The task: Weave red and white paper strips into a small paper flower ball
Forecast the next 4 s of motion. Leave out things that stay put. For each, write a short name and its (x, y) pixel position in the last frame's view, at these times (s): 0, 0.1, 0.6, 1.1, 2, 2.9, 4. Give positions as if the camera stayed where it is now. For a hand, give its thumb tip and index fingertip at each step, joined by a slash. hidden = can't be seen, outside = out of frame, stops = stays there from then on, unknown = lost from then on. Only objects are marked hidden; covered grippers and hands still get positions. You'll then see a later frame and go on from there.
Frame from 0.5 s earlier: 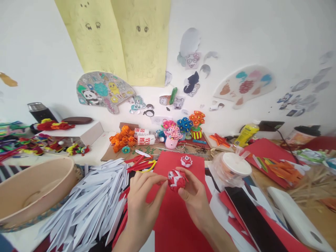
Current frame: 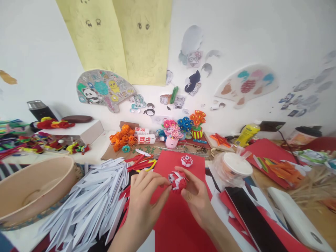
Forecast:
left hand: (167, 184)/(170, 186) (167, 185)/(170, 187) (165, 185)/(170, 189) (170, 190)/(177, 190) (175, 192)/(174, 175) (174, 187)/(168, 170) (173, 193)/(169, 177)
right hand: (181, 189)/(177, 168) (181, 190)/(177, 169) (180, 190)/(176, 169) (180, 188)/(179, 168) (186, 187)/(174, 166) (185, 185)/(176, 175) (172, 192)/(174, 174)

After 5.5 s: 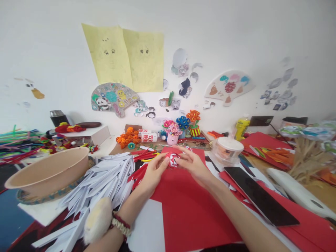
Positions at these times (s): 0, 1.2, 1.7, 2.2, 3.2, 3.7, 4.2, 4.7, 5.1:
red and white woven paper flower ball: (174, 160) (175, 152) (179, 157) (177, 167) (176, 164) stops
left hand: (172, 159)/(173, 155) (173, 157)/(172, 158) (175, 165)/(171, 150) (170, 168)/(172, 169) (170, 169)/(173, 169) (170, 170)/(173, 172) (170, 170)/(173, 172) (171, 172)/(175, 173) (175, 171)/(174, 161)
right hand: (175, 160)/(173, 147) (177, 157)/(171, 155) (179, 164)/(174, 153) (176, 176)/(172, 168) (177, 167)/(171, 164) (176, 169)/(172, 168) (177, 168)/(171, 164) (178, 164)/(173, 162) (176, 168)/(170, 162)

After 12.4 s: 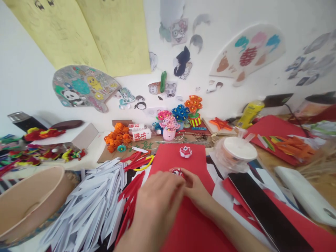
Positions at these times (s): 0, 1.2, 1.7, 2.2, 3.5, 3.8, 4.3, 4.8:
red and white woven paper flower ball: (177, 174) (176, 179) (174, 178) (175, 176) (174, 183) stops
left hand: (178, 197)/(179, 198) (168, 184)/(169, 185) (166, 182)/(168, 185) (170, 184)/(173, 185) (167, 186)/(169, 192) (168, 188)/(170, 194) (169, 187)/(170, 192) (167, 185)/(168, 188)
right hand: (172, 186)/(171, 173) (170, 190)/(169, 172) (171, 191)/(169, 175) (172, 186)/(170, 171) (172, 195)/(167, 171) (173, 196)/(167, 171) (174, 194)/(168, 171) (175, 192)/(168, 170)

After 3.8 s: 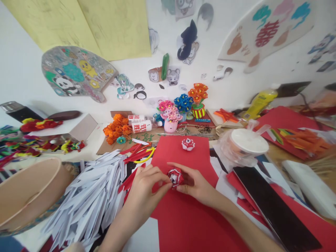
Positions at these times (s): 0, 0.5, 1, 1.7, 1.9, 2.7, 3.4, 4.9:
left hand: (169, 182)/(171, 188) (170, 181)/(171, 186) (168, 178)/(169, 182) (171, 181)/(172, 184) (171, 182)/(173, 185) (172, 181)/(174, 185) (167, 178)/(170, 178) (169, 180)/(170, 187)
right hand: (174, 190)/(168, 164) (175, 188)/(168, 164) (176, 186)/(169, 163) (175, 188)/(168, 164) (175, 188)/(168, 164) (175, 189)/(168, 164) (180, 180)/(169, 163) (179, 185)/(168, 168)

